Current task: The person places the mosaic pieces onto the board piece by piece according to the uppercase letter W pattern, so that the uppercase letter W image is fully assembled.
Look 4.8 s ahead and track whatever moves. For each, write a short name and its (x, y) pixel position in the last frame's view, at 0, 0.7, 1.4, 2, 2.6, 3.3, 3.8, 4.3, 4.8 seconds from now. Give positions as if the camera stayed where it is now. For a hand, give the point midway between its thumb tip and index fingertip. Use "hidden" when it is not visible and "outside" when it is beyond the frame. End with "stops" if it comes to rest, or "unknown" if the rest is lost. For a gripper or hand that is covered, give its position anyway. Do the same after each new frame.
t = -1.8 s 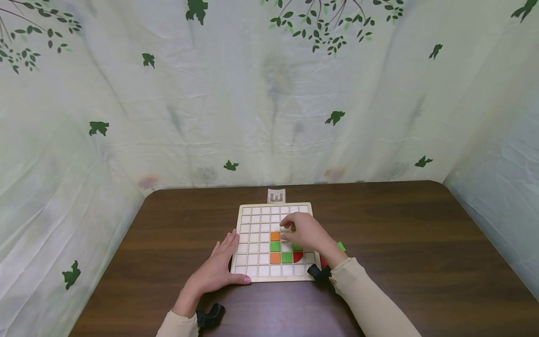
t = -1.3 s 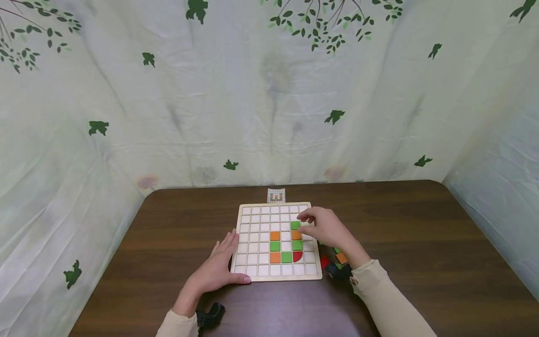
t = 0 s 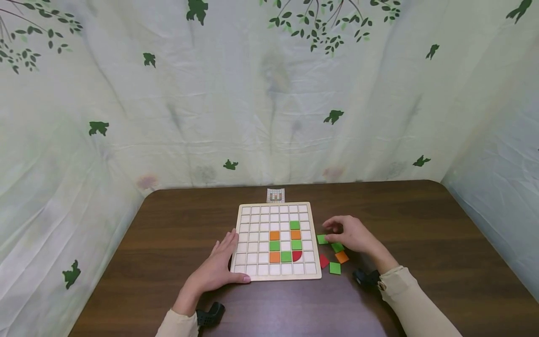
green square tile: (323, 240) (323, 240) (322, 239) (321, 235) (311, 237) (297, 242) (284, 248) (274, 251) (267, 253)
right hand: (316, 233) (316, 240) (317, 240) (315, 237) (305, 238) (290, 242) (277, 249) (267, 252) (261, 254)

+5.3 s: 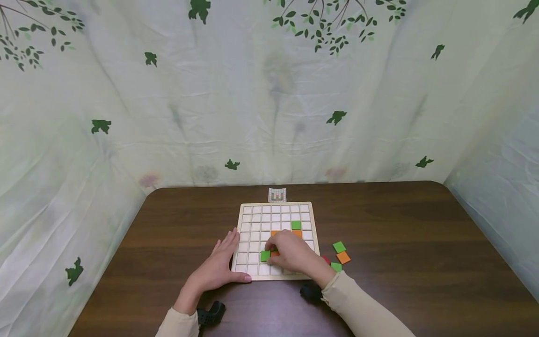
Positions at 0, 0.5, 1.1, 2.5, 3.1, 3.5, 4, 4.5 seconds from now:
right hand: (259, 257) (259, 258) (259, 258) (302, 240) (315, 252) (316, 260) stops

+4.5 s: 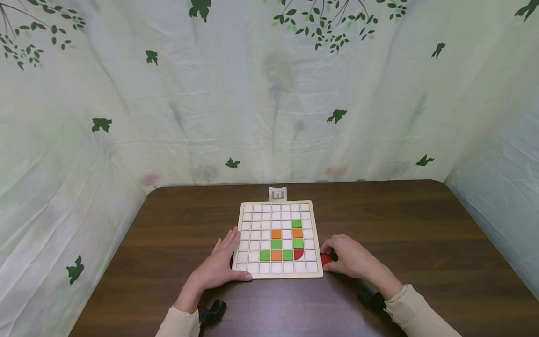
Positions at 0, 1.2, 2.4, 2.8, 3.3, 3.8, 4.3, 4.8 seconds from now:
red quarter-circle tile: (326, 259) (312, 254) (271, 253) (262, 253) (255, 254) stops
right hand: (316, 262) (302, 255) (261, 255) (252, 255) (246, 256) stops

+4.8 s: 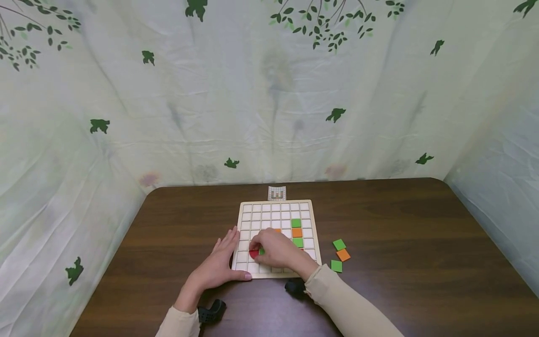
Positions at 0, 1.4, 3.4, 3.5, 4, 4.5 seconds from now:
green square tile: (336, 266) (336, 266) (336, 267) (336, 267) (334, 260) (322, 255)
right hand: (245, 255) (306, 243) (329, 270) (329, 269) (327, 263) (316, 258)

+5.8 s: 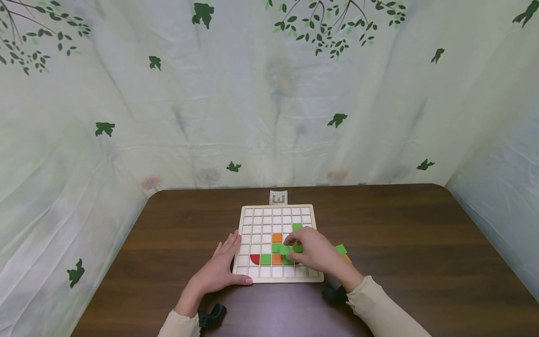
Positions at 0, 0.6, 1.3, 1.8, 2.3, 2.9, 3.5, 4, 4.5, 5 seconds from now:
green square tile: (286, 250) (272, 248) (263, 247) (259, 248) stops
right hand: (278, 252) (265, 249) (256, 247) (252, 248) (249, 247) (247, 247) (249, 246) (266, 242) (291, 240) (317, 243)

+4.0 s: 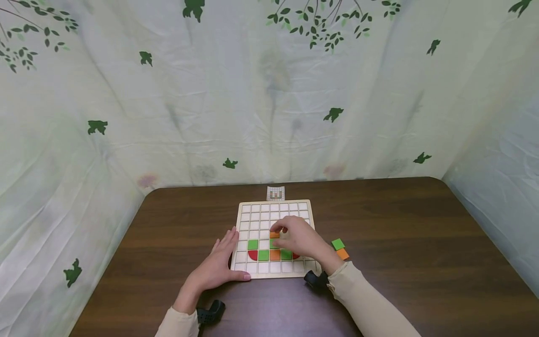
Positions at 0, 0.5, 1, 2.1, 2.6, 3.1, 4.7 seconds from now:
orange square tile: (343, 254) (343, 254) (343, 254) (343, 254) (342, 255) (341, 257) (333, 248)
right hand: (263, 238) (288, 236) (314, 239) (334, 256) (336, 259) (335, 258) (327, 250)

